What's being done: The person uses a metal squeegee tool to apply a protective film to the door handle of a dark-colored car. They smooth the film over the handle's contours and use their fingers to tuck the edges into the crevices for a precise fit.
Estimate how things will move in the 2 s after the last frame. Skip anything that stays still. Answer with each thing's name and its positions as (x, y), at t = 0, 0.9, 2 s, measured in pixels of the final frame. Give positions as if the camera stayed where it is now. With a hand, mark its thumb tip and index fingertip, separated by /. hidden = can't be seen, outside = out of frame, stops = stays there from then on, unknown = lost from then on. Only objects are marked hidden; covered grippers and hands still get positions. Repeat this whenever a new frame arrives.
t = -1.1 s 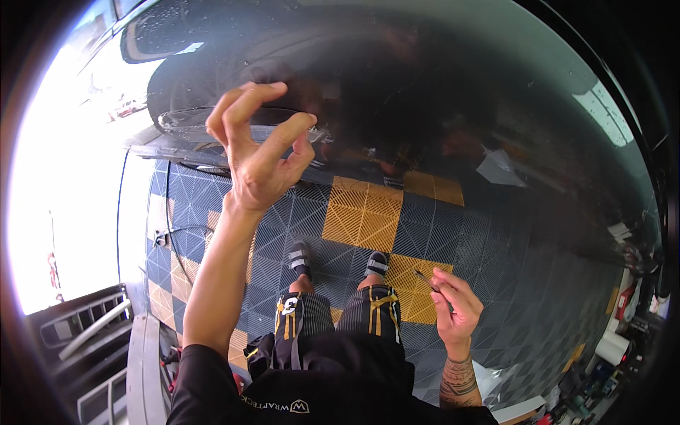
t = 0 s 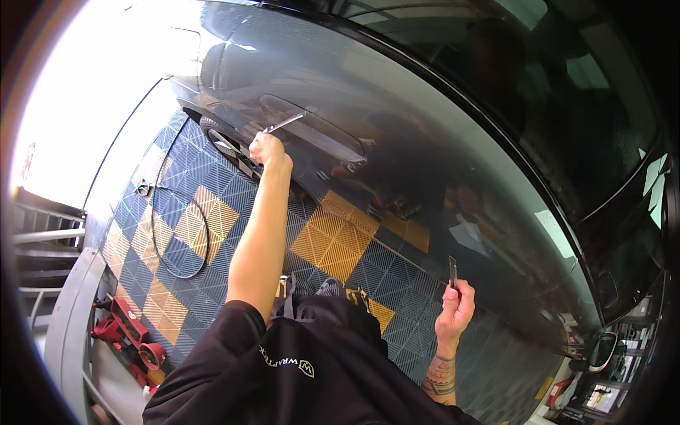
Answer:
slim metal utility knife: (453, 274) (421, 206) (394, 222)
left hand: (274, 135)/(273, 138) (290, 134)/(283, 123) (295, 173)/(290, 172)
right hand: (454, 290)/(450, 286) (413, 227)/(411, 219) (381, 237)/(384, 229)

